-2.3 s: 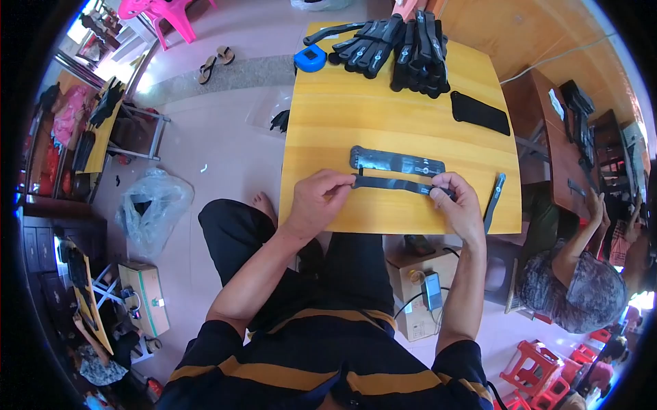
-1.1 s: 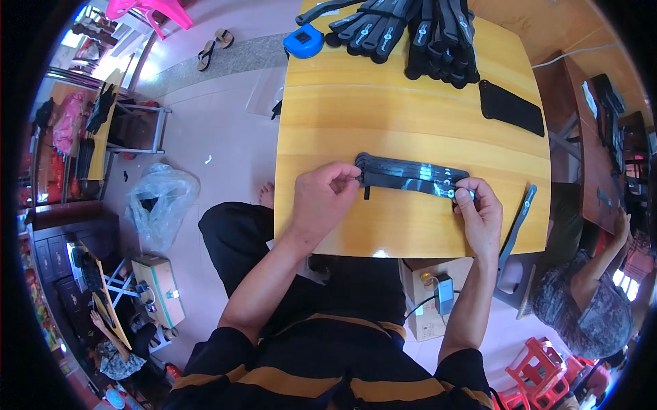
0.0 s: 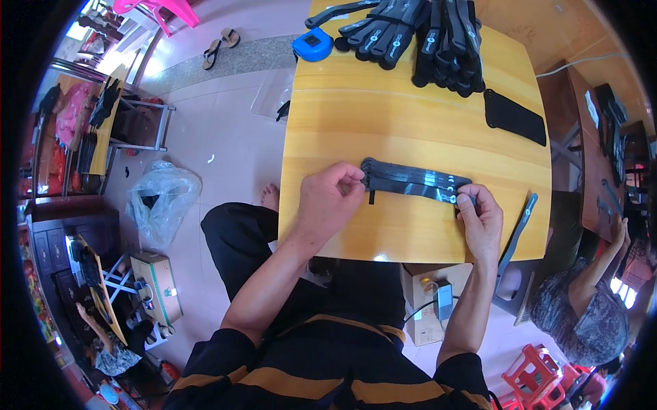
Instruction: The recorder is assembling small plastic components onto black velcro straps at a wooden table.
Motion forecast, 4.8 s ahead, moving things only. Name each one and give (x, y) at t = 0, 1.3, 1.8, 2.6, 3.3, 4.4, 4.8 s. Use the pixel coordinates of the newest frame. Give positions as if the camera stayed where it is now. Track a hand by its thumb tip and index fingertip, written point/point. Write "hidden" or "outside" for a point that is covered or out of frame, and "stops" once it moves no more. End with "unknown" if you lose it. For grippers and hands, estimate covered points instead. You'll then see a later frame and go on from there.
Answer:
glossy black strap with white logo: (413, 189) (454, 203) (457, 204) (405, 186) (394, 178) (409, 238) (398, 216)
left hand: (359, 185)/(359, 176) (363, 183)/(361, 173) (365, 187)/(367, 169) (368, 182)/(369, 162) (373, 180)/(367, 174) (388, 245)/(384, 243) (359, 200)/(356, 200)
right hand: (461, 197)/(459, 194) (391, 184)/(385, 175) (393, 194)/(383, 177) (448, 191)/(440, 175) (376, 159)/(387, 157) (417, 189)/(397, 191) (424, 231)/(425, 232)

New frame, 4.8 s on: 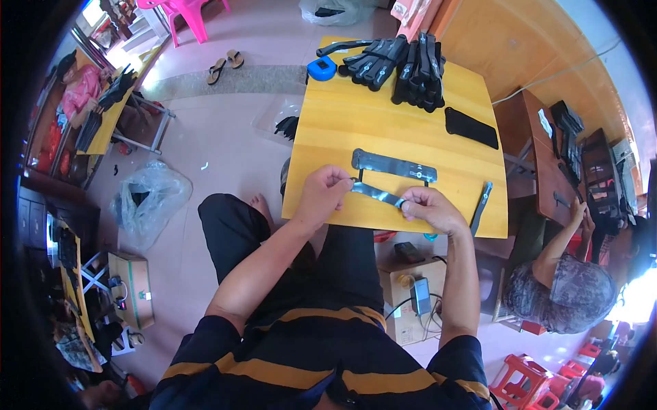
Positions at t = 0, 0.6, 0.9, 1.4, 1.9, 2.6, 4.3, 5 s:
glossy black strap with white logo: (380, 195) (391, 178) stops
left hand: (350, 181)/(348, 181) (351, 173)/(345, 165) (353, 173)/(349, 166) (351, 173)/(349, 170) (351, 173)/(349, 169) (352, 174)/(349, 169) (362, 172)/(351, 168) (365, 173)/(349, 168)
right hand: (401, 208)/(402, 210) (426, 186)/(427, 181) (429, 184)/(429, 180) (427, 184)/(427, 180) (426, 185)/(426, 183) (426, 186)/(426, 183) (424, 184)/(425, 185) (431, 182)/(435, 184)

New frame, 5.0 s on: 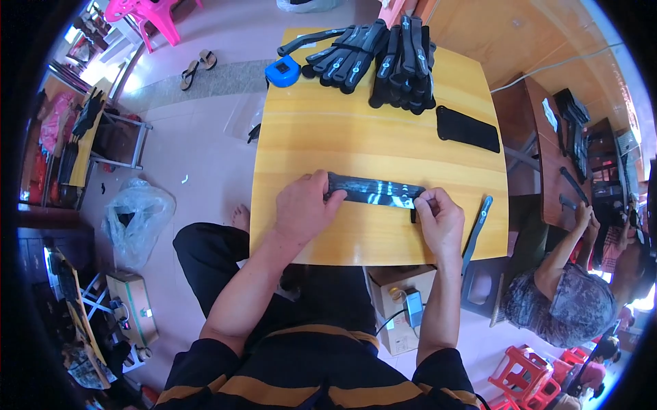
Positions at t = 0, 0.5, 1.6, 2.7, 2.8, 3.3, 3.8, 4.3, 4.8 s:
glossy black strap with white logo: (476, 231) (476, 231) (476, 231) (476, 231) (476, 231) (470, 220) (415, 273) (338, 312) (329, 307)
left hand: (340, 196)/(321, 192) (341, 194)/(322, 190) (333, 175)/(324, 176) (337, 179)/(327, 174) (333, 177)/(321, 174) (330, 181)/(317, 181) (359, 256)/(360, 242) (326, 301)/(326, 288) (325, 308)/(330, 296)
right hand: (420, 200)/(423, 202) (418, 197)/(426, 200) (381, 218)/(423, 192) (402, 213)/(438, 190) (417, 216)/(450, 193) (472, 203)/(482, 201) (413, 269)/(424, 269) (343, 307)/(350, 311) (333, 313)/(335, 298)

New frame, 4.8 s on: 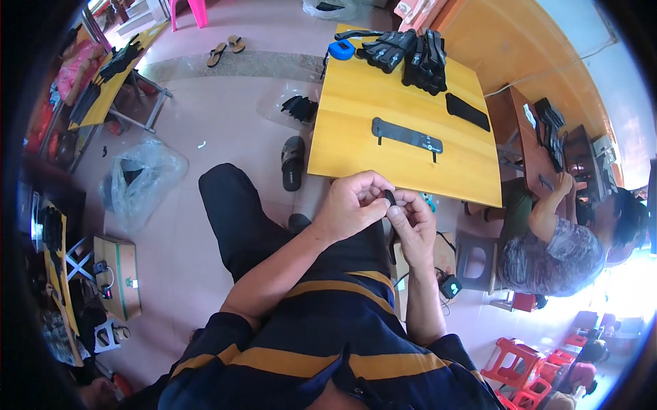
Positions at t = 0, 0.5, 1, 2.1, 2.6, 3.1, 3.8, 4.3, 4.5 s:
glossy black strap with white logo: (390, 199) (392, 203) (384, 201) (387, 203) (384, 204) (379, 207) (373, 209) (374, 204) (369, 205)
left hand: (385, 203)/(390, 191) (387, 206)/(389, 195) (378, 206)/(377, 196) (379, 207)/(377, 202) (375, 207)/(374, 205) (369, 212)/(369, 210) (368, 213)/(360, 213) stops
right hand: (391, 208)/(392, 195) (392, 211)/(394, 199) (384, 209)/(386, 199) (385, 210)/(389, 198) (383, 214)/(387, 202) (378, 216)/(382, 204) (375, 210)/(371, 207) stops

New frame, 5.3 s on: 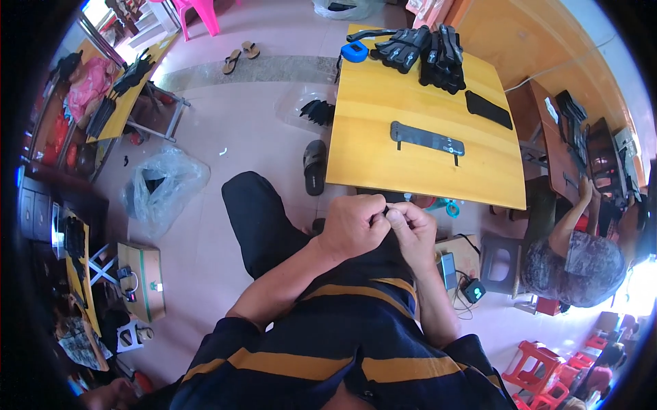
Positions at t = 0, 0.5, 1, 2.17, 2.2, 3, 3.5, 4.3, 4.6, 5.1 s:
glossy black strap with white logo: (387, 210) (384, 207) (456, 188) (396, 223) (396, 222) (403, 209) (407, 199) (410, 210) stops
plain black velcro strap with loop: hidden hidden (304, 158) (382, 99) (382, 97) (385, 80) stops
left hand: (385, 213)/(372, 218) (377, 213)/(368, 219) (235, 172)/(233, 167) (348, 87)/(344, 92) (348, 86)/(344, 92) (385, 105)/(381, 81) (401, 204)/(398, 200) (406, 217)/(402, 213) (403, 217)/(401, 214) (398, 216)/(398, 215)
right hand: (390, 210)/(388, 210) (389, 200)/(387, 205) (495, 193)/(488, 190) (443, 204)/(431, 207) (443, 204)/(431, 207) (441, 196)/(432, 200) (413, 202)/(409, 207) (412, 217)/(414, 211) (414, 216)/(416, 213) (409, 219)/(413, 216)

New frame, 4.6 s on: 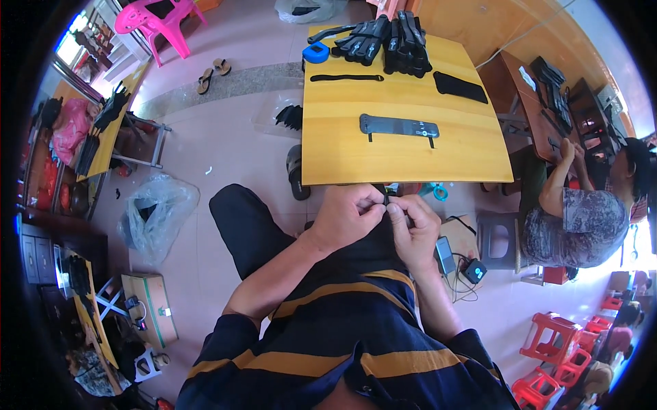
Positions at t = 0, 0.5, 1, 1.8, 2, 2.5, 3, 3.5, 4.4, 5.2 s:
glossy black strap with white logo: (386, 200) (383, 202) (382, 200) (371, 202) (369, 204) (368, 208) (372, 210) (365, 201) (374, 190) (457, 189)
left hand: (381, 208)/(378, 205) (377, 208)/(376, 206) (374, 202)/(374, 202) (365, 205)/(364, 204) (362, 208)/(361, 208) (365, 212)/(364, 211) (366, 213)/(361, 217) (359, 202)/(355, 205) (368, 191)/(366, 211) (325, 234)/(321, 249)
right hand: (392, 205)/(394, 202) (387, 209)/(390, 206) (385, 207)/(388, 204) (375, 207)/(378, 203) (373, 209)/(375, 206) (374, 210)/(376, 208) (374, 213)/(376, 211) (367, 206)/(371, 200) (375, 193)/(378, 193) (496, 180)/(491, 177)

